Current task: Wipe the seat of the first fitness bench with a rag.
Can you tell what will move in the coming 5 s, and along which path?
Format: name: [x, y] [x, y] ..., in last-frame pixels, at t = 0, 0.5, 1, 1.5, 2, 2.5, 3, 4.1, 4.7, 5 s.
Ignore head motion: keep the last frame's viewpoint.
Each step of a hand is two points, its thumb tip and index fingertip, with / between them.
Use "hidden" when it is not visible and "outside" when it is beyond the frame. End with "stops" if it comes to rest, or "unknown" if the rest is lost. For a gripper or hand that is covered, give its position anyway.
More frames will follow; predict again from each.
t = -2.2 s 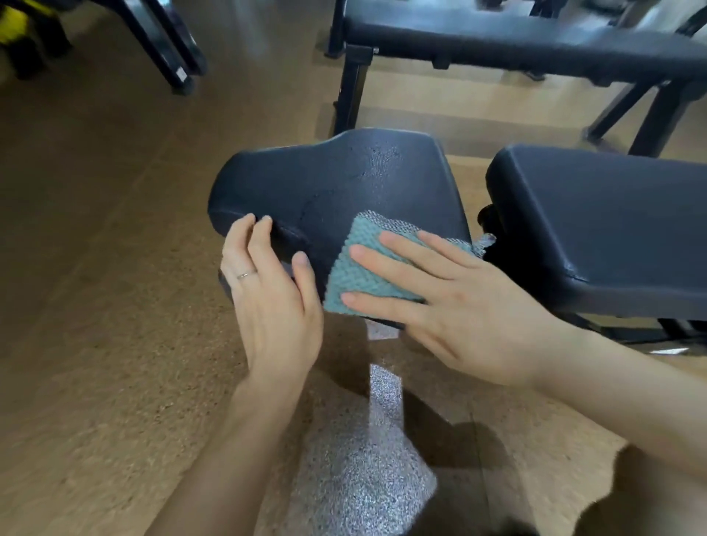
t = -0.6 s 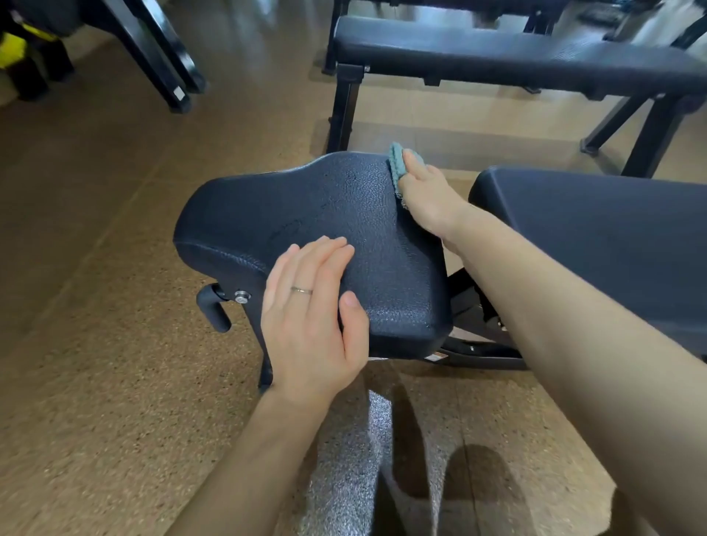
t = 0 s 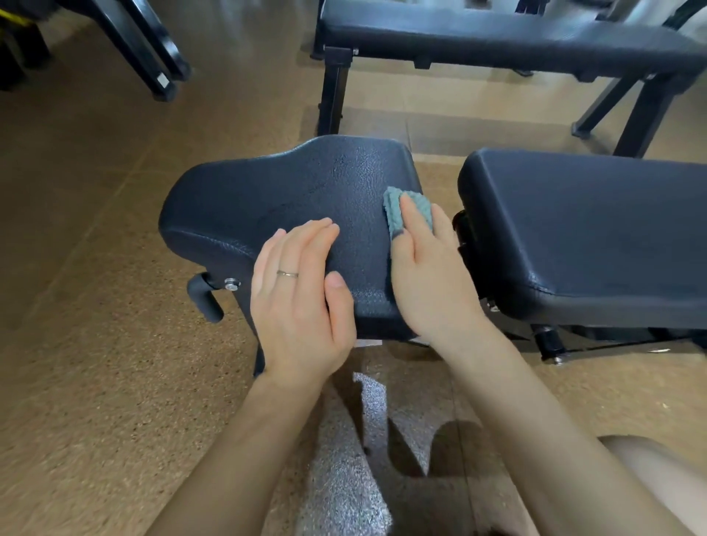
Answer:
teal cleaning rag: [405, 214] [400, 190] [317, 209] [218, 167] [376, 150] [391, 137] [300, 220] [383, 141] [337, 199] [218, 223]
left hand: [323, 265]/[326, 227] [317, 266]/[300, 214] [214, 240]/[148, 223] [211, 244]/[149, 222] [209, 250]/[151, 221] [210, 251]/[151, 221] [211, 247]/[152, 222] [209, 246]/[150, 219] [192, 254]/[153, 215] [181, 257]/[158, 217]
right hand: [406, 228]/[406, 194] [399, 192]/[402, 165] [310, 241]/[281, 201] [209, 184]/[185, 163] [378, 168]/[373, 152] [394, 148]/[387, 140] [289, 255]/[269, 214] [379, 143]/[384, 139] [321, 217]/[314, 185] [244, 267]/[204, 232]

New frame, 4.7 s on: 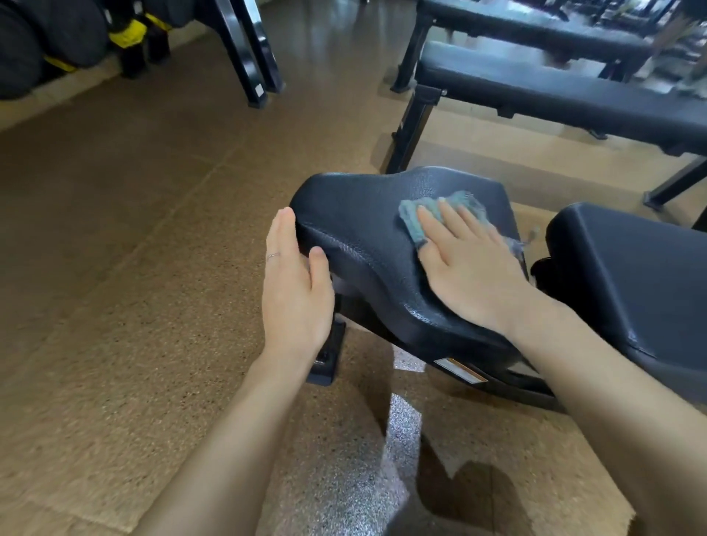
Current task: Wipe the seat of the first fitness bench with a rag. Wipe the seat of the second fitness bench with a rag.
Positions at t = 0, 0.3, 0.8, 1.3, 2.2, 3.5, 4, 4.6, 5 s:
teal cleaning rag: [445, 223] [339, 224] [309, 208] [316, 206] [532, 239] outside outside outside outside
left hand: [308, 247]/[283, 207] [296, 248]/[285, 210] [274, 239]/[276, 207] [281, 222]/[267, 202] [400, 140]/[367, 156] outside outside outside outside
right hand: [430, 237]/[423, 207] [353, 267]/[322, 230] [318, 260]/[286, 234] [331, 235]/[299, 215] [521, 219]/[520, 231] outside outside outside outside

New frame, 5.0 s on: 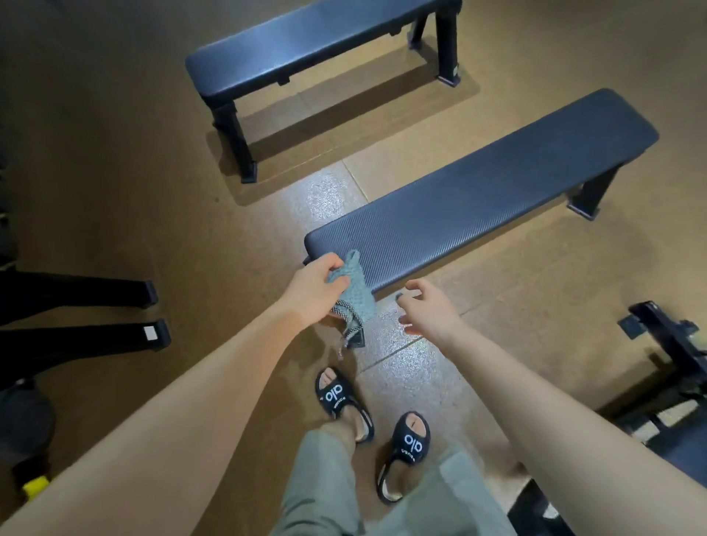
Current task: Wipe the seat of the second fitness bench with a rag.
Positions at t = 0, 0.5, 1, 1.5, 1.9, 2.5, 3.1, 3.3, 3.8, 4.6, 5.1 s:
teal cleaning rag: [350, 296] [366, 261] [363, 262] [361, 232] [373, 251] [332, 255] [345, 230] [324, 251] [358, 219] [348, 241] [373, 269]
left hand: [345, 273]/[346, 274] [363, 244]/[361, 249] [376, 271]/[366, 254] [372, 237]/[365, 220] [382, 261]/[383, 242] [333, 260]/[335, 243] [345, 235]/[349, 220] [324, 256]/[327, 239] [355, 219]/[358, 204] [354, 249]/[355, 229] [381, 277]/[384, 257]
right hand: [399, 295]/[400, 284] [399, 258]/[396, 247] [395, 246]/[396, 235] [397, 246]/[397, 234] [399, 246]/[397, 236] stops

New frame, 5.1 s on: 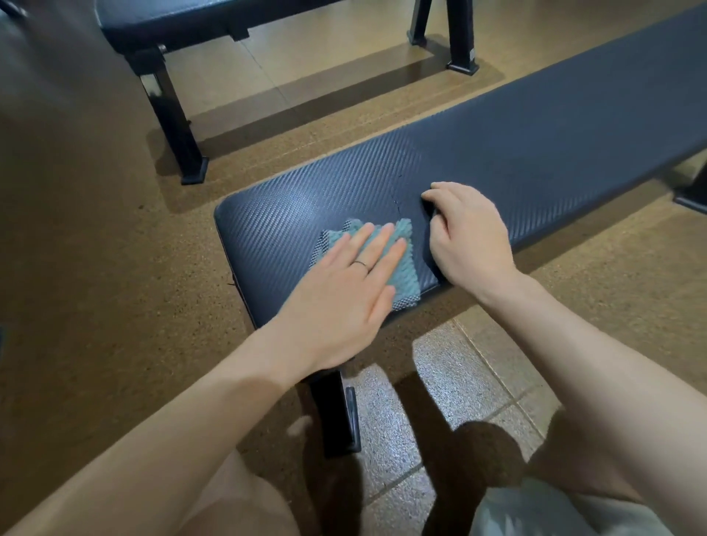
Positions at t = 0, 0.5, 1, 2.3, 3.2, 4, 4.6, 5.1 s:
teal cleaning rag: [370, 265] [375, 277] [344, 295] [482, 182] [408, 200] [482, 166] [337, 163] [355, 169]
left hand: [391, 284]/[397, 236] [409, 294]/[410, 241] [367, 321]/[373, 269] [519, 188]/[492, 159] [430, 216]/[431, 183] [502, 172]/[487, 148] [353, 155]/[347, 132] [377, 173]/[367, 148]
right hand: [441, 214]/[429, 201] [488, 180]/[481, 189] [489, 180]/[478, 189] [548, 147]/[544, 142] [545, 142]/[542, 144] [553, 144]/[543, 142] [547, 144]/[543, 146] [549, 144]/[542, 140]

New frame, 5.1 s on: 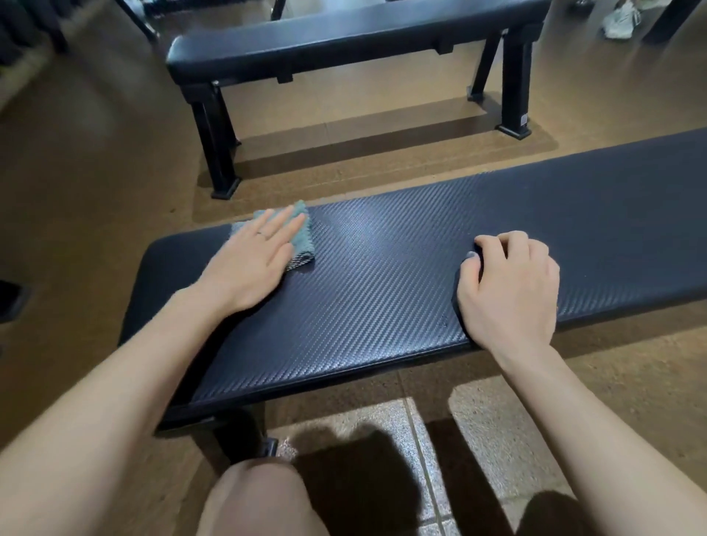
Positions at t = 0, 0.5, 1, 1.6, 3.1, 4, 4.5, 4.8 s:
teal cleaning rag: [277, 235] [441, 246] [493, 273] [543, 279] [532, 179] [508, 181] [558, 170] [575, 196]
left hand: [293, 245]/[303, 215] [464, 256]/[471, 223] [526, 282]/[521, 245] [584, 286]/[569, 247] [543, 175]/[548, 155] [513, 176]/[512, 157] [578, 166]/[557, 148] [603, 205]/[579, 180]
right hand: [480, 255]/[484, 246] [543, 243]/[538, 236] [594, 221]/[589, 217] [624, 207]/[617, 206] [618, 211]/[605, 210] [632, 216]/[619, 212] outside/[693, 199] outside/[693, 201]

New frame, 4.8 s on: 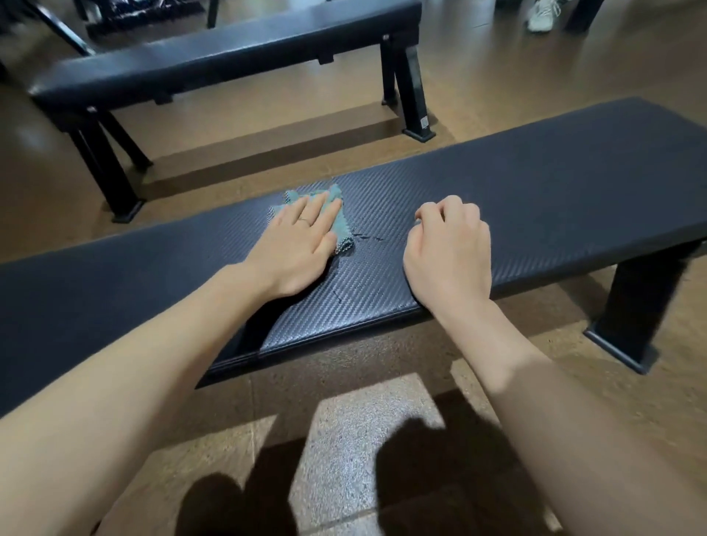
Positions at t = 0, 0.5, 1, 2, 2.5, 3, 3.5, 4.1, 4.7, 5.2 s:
teal cleaning rag: [318, 220] [350, 215] [338, 282] [355, 303] [378, 270] [403, 212] [355, 185] [424, 171] [436, 227] [429, 273]
left hand: [333, 230]/[334, 201] [363, 224]/[368, 194] [358, 291]/[374, 245] [346, 340]/[383, 293] [396, 292]/[416, 246] [422, 223]/[431, 192] [356, 179]/[366, 161] [426, 167]/[426, 145] [457, 244]/[473, 207] [441, 307]/[452, 262]
right hand: [424, 224]/[425, 219] [429, 224]/[427, 219] [432, 225]/[427, 219] [492, 208]/[481, 202] [463, 205]/[472, 181] [469, 204]/[474, 188] [478, 204]/[477, 188] [477, 205]/[476, 188] [517, 183]/[511, 179] [554, 182]/[548, 173]

